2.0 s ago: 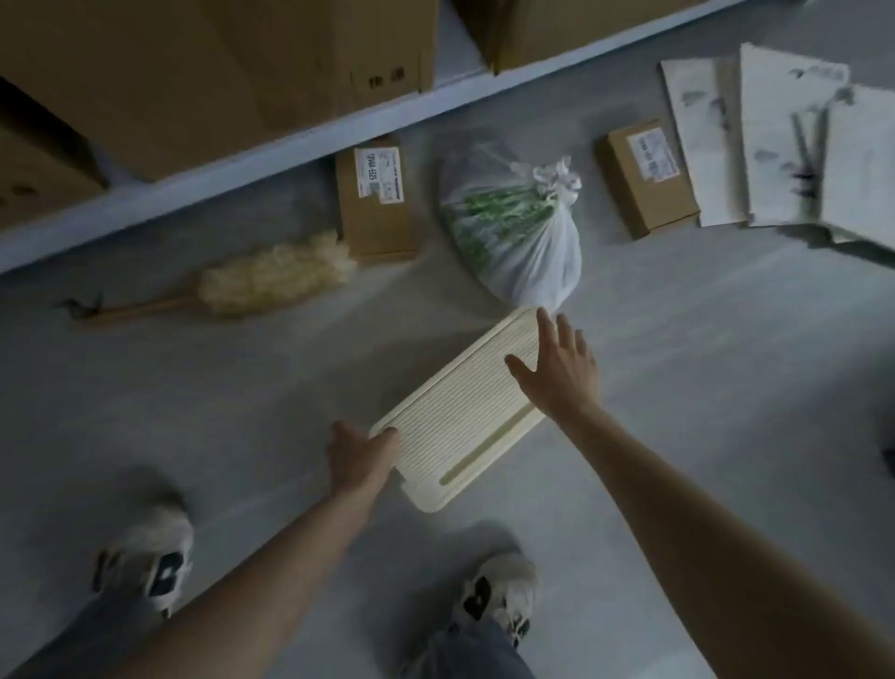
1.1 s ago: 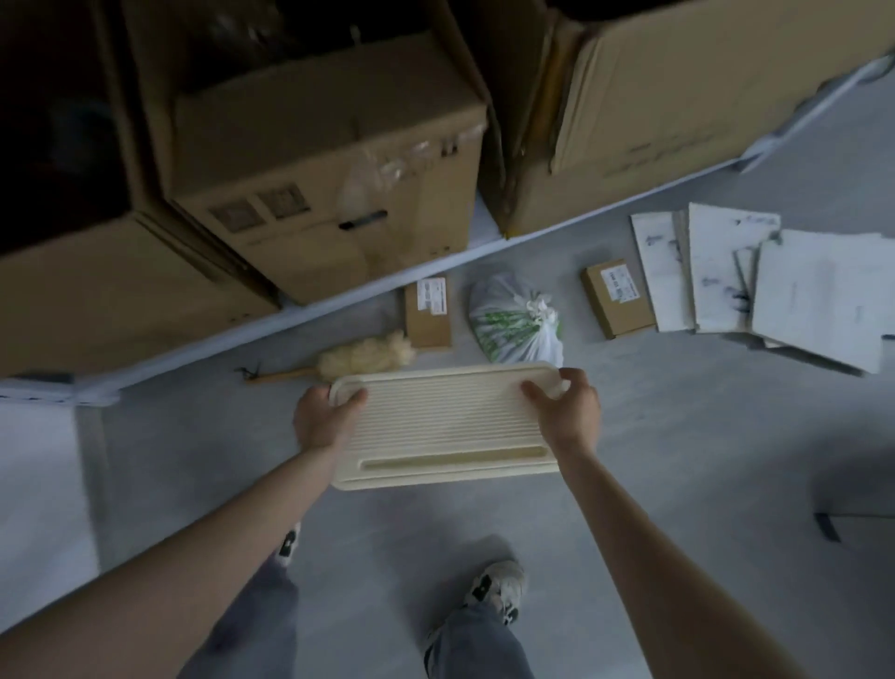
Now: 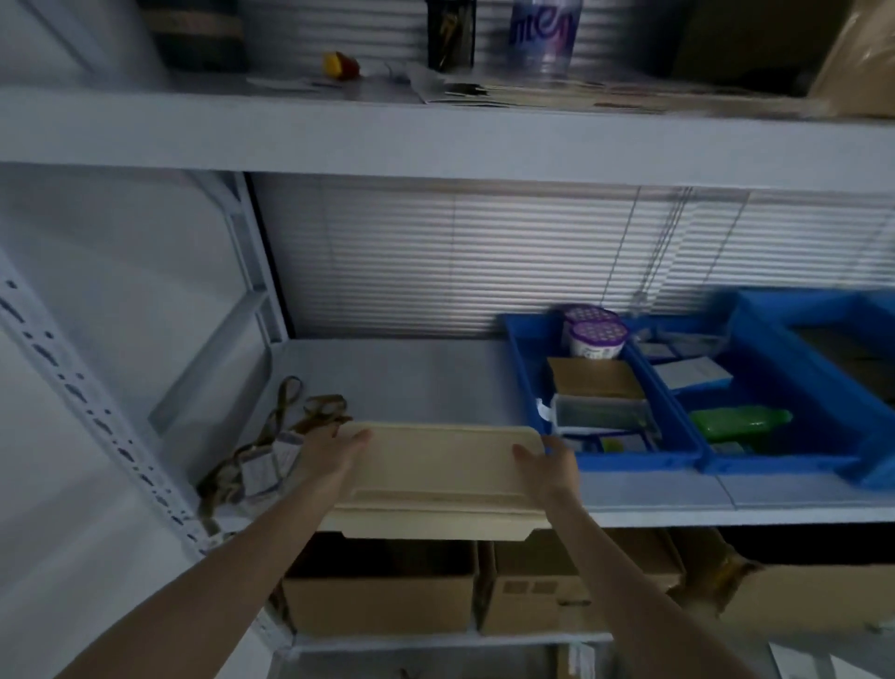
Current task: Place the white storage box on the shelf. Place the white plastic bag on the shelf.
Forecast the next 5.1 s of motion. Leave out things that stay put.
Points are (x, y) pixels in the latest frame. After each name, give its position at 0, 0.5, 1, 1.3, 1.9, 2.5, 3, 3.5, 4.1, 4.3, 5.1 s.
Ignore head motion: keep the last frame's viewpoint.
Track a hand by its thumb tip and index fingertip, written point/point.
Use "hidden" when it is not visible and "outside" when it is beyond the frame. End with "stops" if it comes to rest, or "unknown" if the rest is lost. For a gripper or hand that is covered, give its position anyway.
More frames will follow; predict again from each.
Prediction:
white storage box: (438, 476) (434, 431) (434, 426) (436, 410) (448, 355) (449, 339) stops
left hand: (367, 429)/(342, 431) (392, 413)/(366, 399) (386, 415)/(380, 408) (401, 426)/(394, 416) (419, 380)/(411, 344) (419, 357)/(411, 335) (548, 512)/(544, 526) outside outside outside (642, 613)/(669, 637)
right hand: (517, 445)/(537, 437) (485, 410)/(500, 387) (476, 432)/(490, 390) (474, 433)/(483, 407) (474, 376)/(482, 357) (478, 360)/(486, 331) (592, 542)/(583, 556) outside outside outside (739, 636)/(791, 648)

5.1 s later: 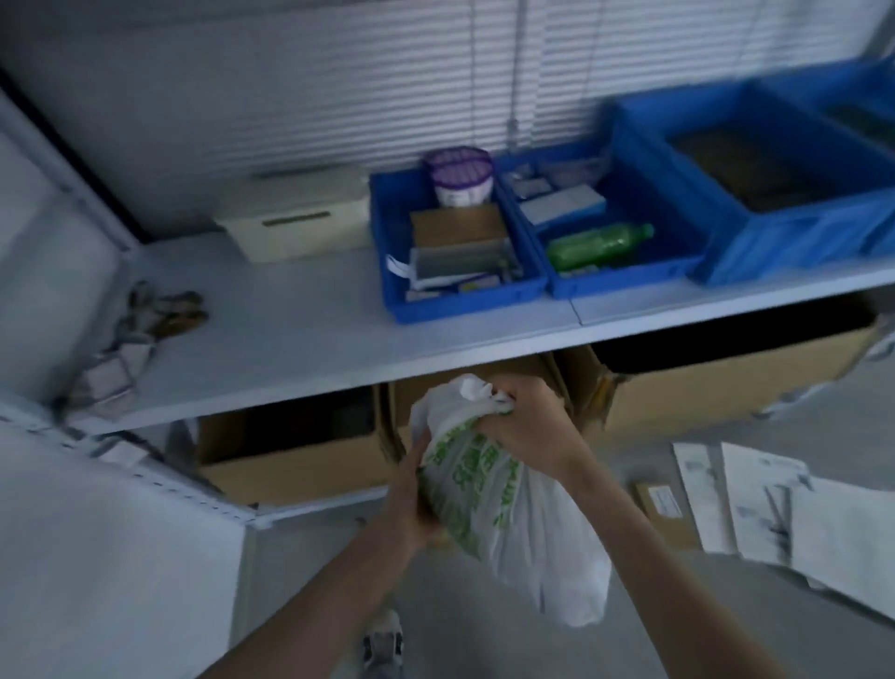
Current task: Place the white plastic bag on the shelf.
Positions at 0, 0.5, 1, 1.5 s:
white plastic bag with green print: (506, 497) (267, 328) (269, 269) (282, 264)
left hand: (430, 424)/(466, 440) (183, 297)/(240, 304) (254, 293)/(265, 299) (276, 317)/(263, 280)
right hand: (480, 423)/(503, 421) (255, 276)/(270, 267) (276, 225)/(264, 227) (313, 311)/(328, 265)

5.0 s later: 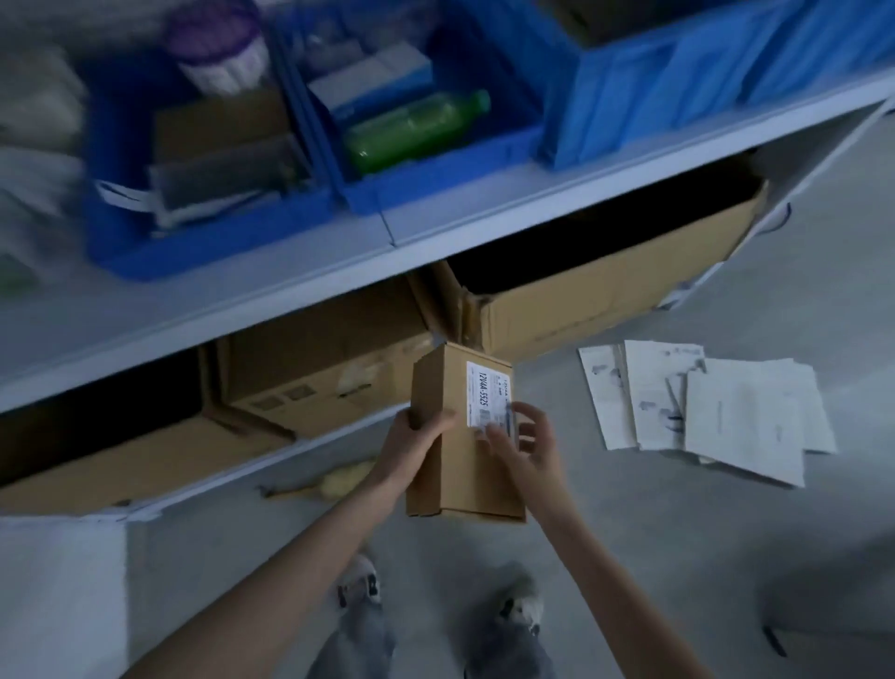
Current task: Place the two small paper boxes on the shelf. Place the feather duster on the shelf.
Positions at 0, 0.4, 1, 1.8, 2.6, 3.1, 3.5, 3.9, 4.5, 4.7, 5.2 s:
small brown paper box with label: (425, 441) (152, 512) outside outside (3, 349) stops
small brown paper box with label: (473, 434) (150, 398) outside outside outside stops
feather duster: (340, 483) (340, 483) (340, 483) (340, 483) (340, 483) (348, 475) (305, 475) (100, 526) outside outside outside
left hand: (463, 411)/(445, 412) (52, 379)/(114, 379) outside outside (236, 505)/(234, 513) (353, 479)/(353, 465) (310, 475)/(311, 469) (75, 514)/(106, 512) outside outside outside
right hand: (484, 419)/(506, 407) (90, 366)/(179, 366) outside outside/(47, 296) (314, 517)/(307, 522) (375, 487)/(378, 488) (326, 529)/(338, 499) (127, 555)/(141, 569) outside outside outside

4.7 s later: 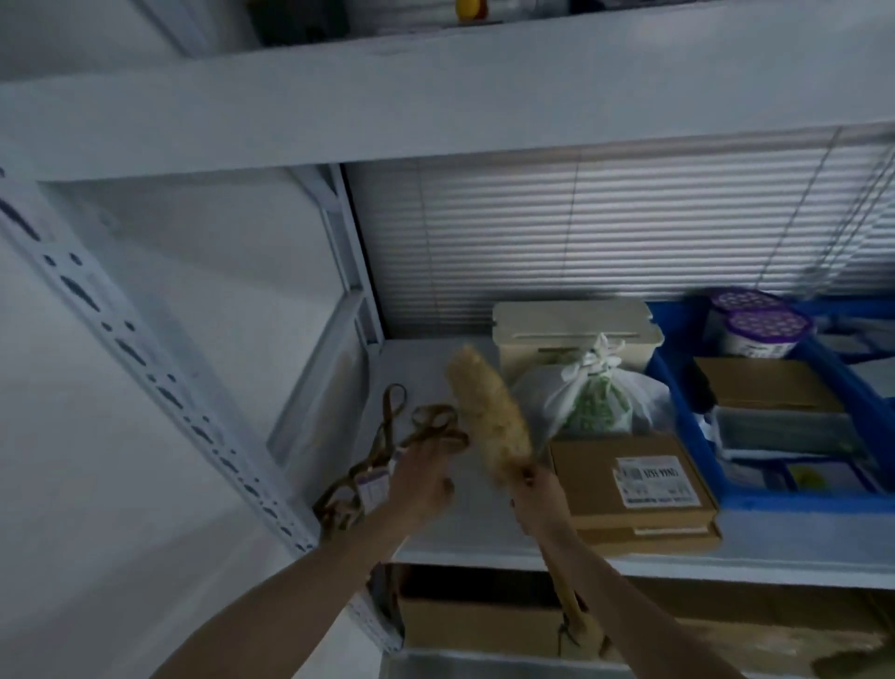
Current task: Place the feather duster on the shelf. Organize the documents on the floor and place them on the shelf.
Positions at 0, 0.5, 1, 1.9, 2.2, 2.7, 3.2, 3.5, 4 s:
feather duster: (499, 427) (484, 417) (475, 388) (471, 382) (471, 382) (471, 382) hidden hidden hidden
left hand: (445, 475)/(451, 444) (443, 455)/(439, 438) (427, 458)/(428, 441) (437, 457)/(434, 438) (457, 444)/(455, 445) outside outside outside outside
right hand: (506, 468)/(516, 494) (486, 447)/(488, 444) (471, 458)/(479, 447) (468, 436)/(476, 443) (496, 429)/(497, 441) outside outside outside outside

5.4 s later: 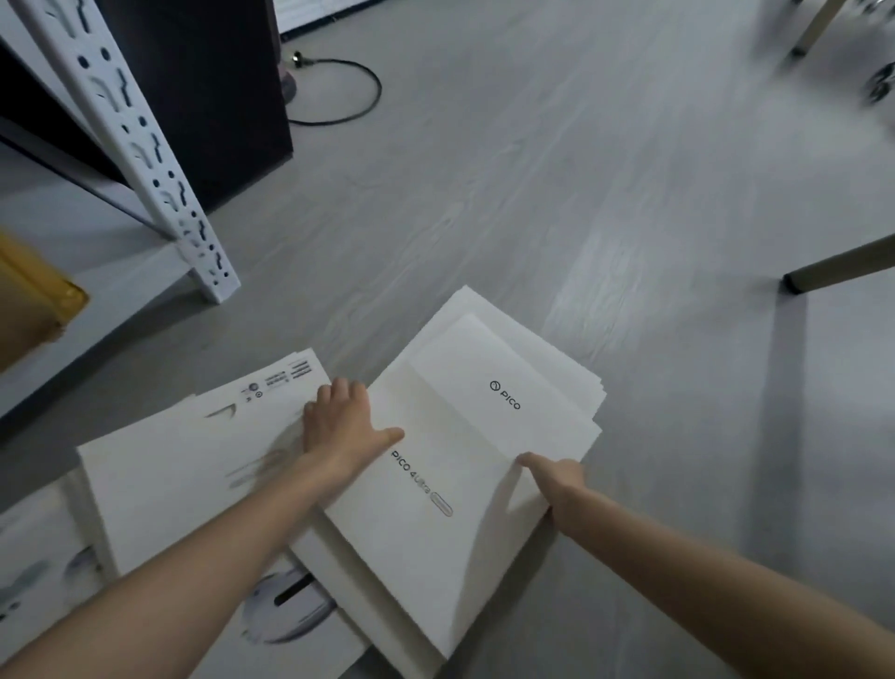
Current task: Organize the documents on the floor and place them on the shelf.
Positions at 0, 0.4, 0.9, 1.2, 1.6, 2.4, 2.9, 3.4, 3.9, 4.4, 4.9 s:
stack of white PICO documents: (454, 469) (463, 483) (418, 452) (318, 504) (320, 526) (246, 575) (342, 519) (346, 335) (349, 368) (350, 372) (356, 395)
left hand: (403, 430)/(360, 396) (403, 463)/(341, 435) (329, 471)/(313, 469) (178, 561)/(134, 587) (170, 588)/(117, 597) (18, 669)/outside (181, 563)/(152, 555) (154, 397)/(108, 342) (100, 374)/(107, 337) outside outside/(72, 341)
right hand: (512, 458)/(539, 475) (520, 464)/(545, 475) (477, 409)/(486, 397) (321, 439)/(347, 429) (353, 470)/(361, 467) (252, 508)/(266, 518) (363, 489)/(387, 471) (417, 335)/(423, 299) (441, 368)/(443, 351) (521, 163)/(511, 268) (495, 249)/(475, 265)

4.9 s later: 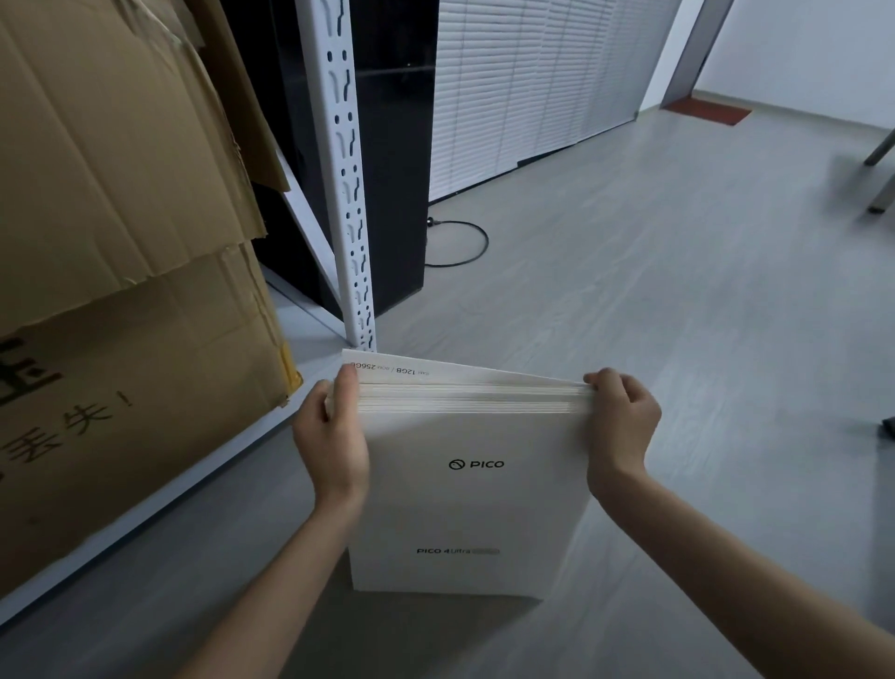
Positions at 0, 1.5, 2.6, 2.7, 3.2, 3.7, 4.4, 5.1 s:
stack of white PICO documents: (468, 476) (412, 377) hidden hidden hidden hidden hidden hidden
left hand: (344, 367)/(354, 408) (378, 309)/(354, 296) unknown
right hand: (596, 378)/(582, 386) (558, 439)/(546, 491) unknown

